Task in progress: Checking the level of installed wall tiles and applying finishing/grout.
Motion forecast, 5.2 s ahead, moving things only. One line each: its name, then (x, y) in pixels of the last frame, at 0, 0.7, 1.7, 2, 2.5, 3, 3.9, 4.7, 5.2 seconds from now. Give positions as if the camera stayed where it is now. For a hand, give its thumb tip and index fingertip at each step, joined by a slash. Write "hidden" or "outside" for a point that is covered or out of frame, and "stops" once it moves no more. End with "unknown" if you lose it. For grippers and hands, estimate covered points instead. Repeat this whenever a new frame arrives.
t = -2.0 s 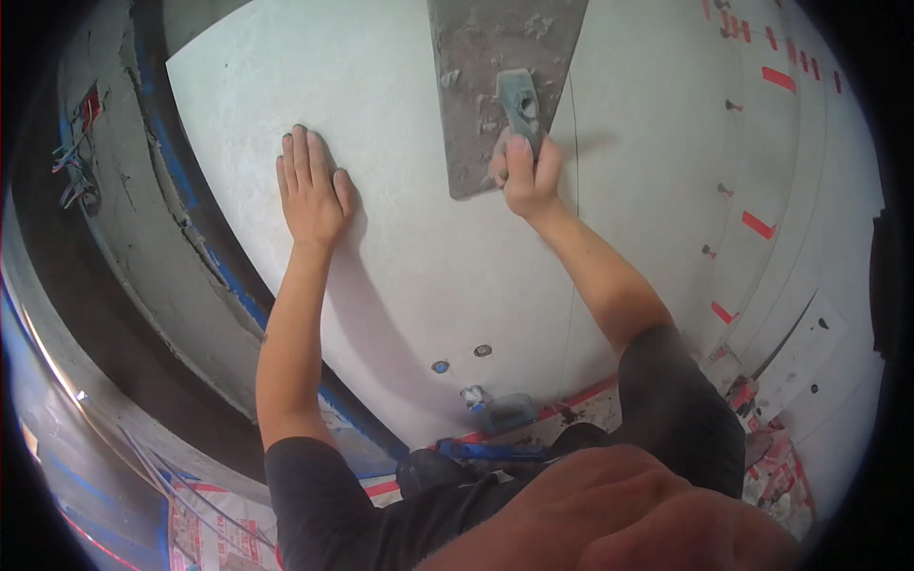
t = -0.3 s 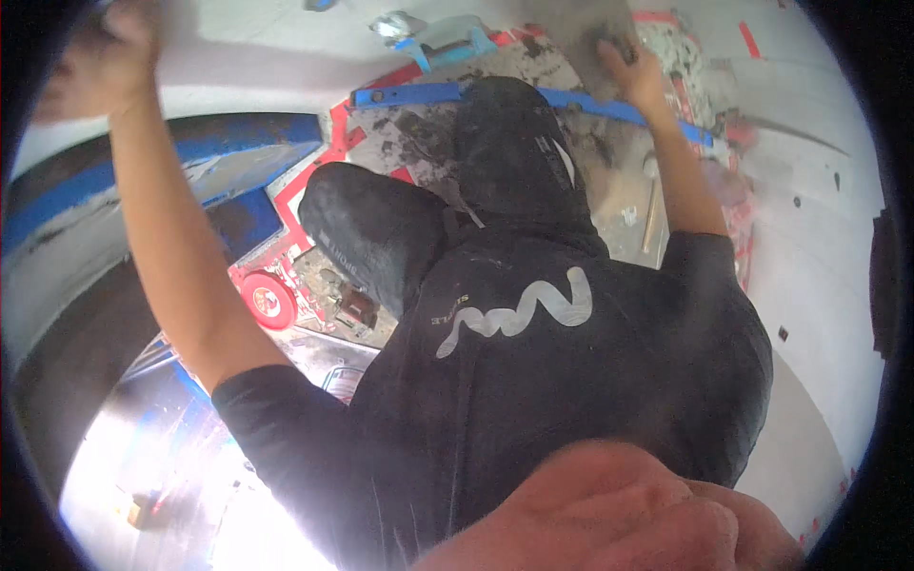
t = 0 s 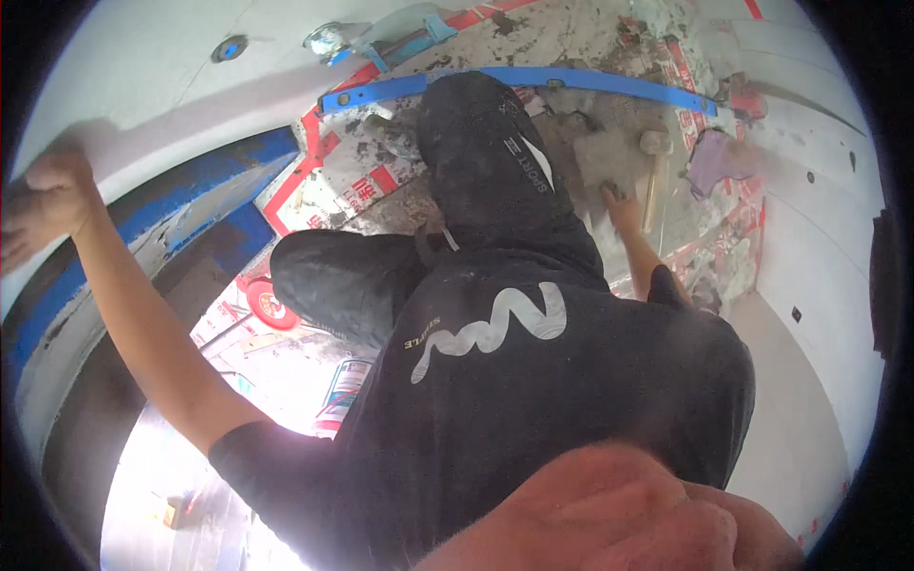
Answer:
long blue spirit level: (528, 77) (526, 76) (536, 46) (513, 55) (449, 45) outside outside outside outside
grey rubber float with handle: (607, 168) (613, 108) stops
right hand: (602, 188)/(613, 188) (593, 66)/(592, 87) (693, 33)/(671, 27) (721, 17)/(687, 3) outside outside outside outside outside

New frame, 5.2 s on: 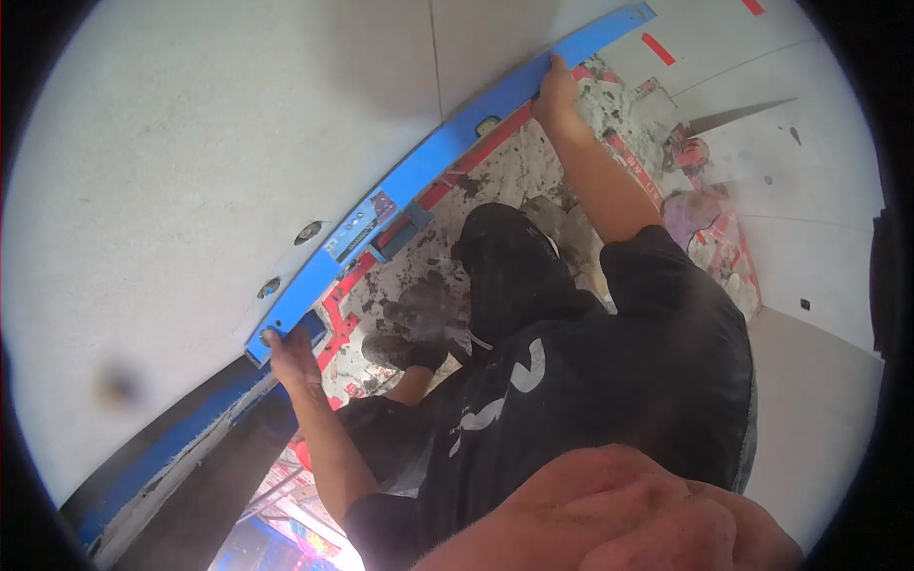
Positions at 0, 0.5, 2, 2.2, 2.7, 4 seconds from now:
long blue spirit level: (428, 160) (438, 142) (404, 147) (431, 171) (513, 135) hidden
left hand: (264, 333)/(276, 322) (284, 326)/(295, 320) (296, 307)/(283, 298) (261, 382)/(260, 359) (221, 424)/(211, 391) unknown
right hand: (542, 60)/(543, 61) (555, 40)/(548, 45) (548, 58)/(553, 41) (568, 55)/(560, 57) (748, 11)/outside unknown

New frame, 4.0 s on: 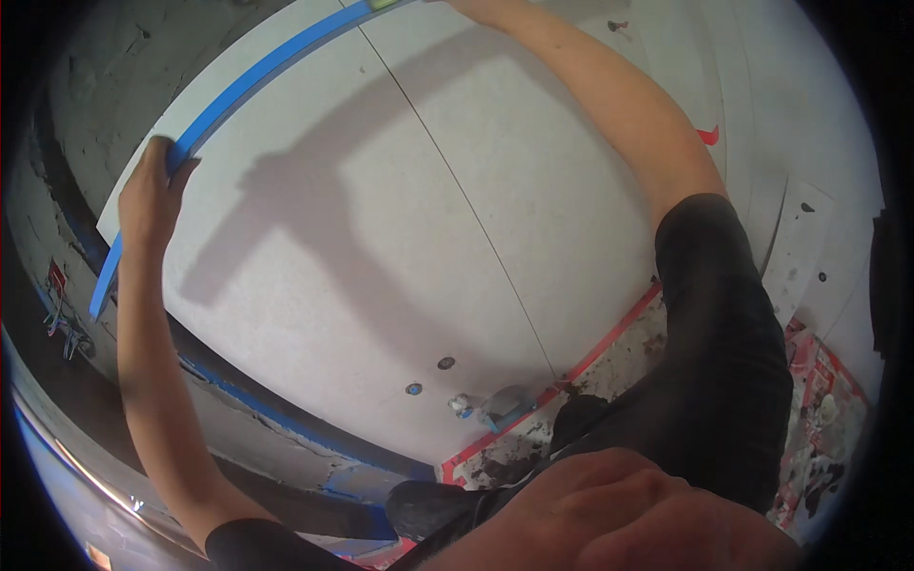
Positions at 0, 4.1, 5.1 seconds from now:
long blue spirit level: (307, 40) (312, 99) (633, 258)
left hand: (190, 158)/(168, 149) (175, 174)/(149, 171) unknown
right hand: outside (551, 75)/(530, 49) (654, 267)/(673, 268)

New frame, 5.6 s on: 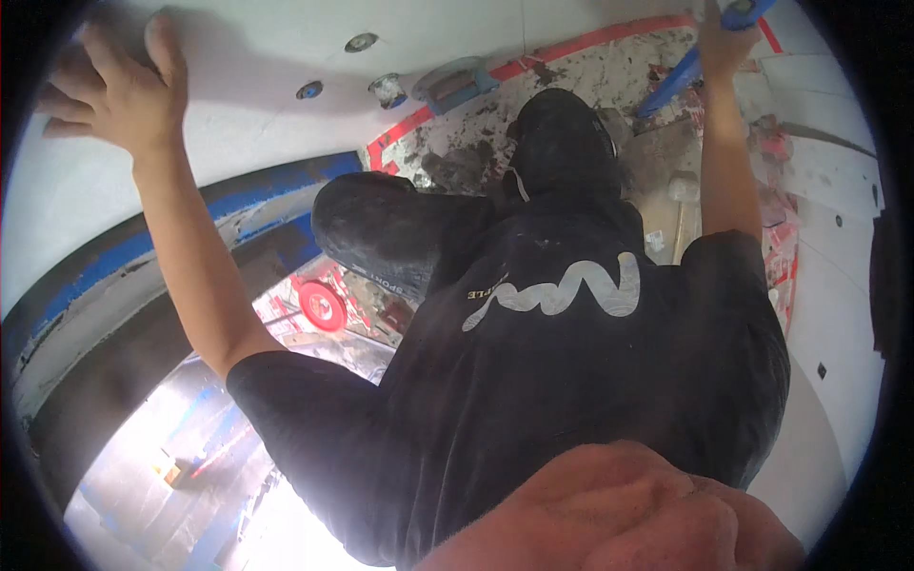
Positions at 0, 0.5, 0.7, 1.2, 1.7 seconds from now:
long blue spirit level: (725, 24) outside outside stops
right hand: (709, 3)/(740, 16) outside/(722, 2) unknown

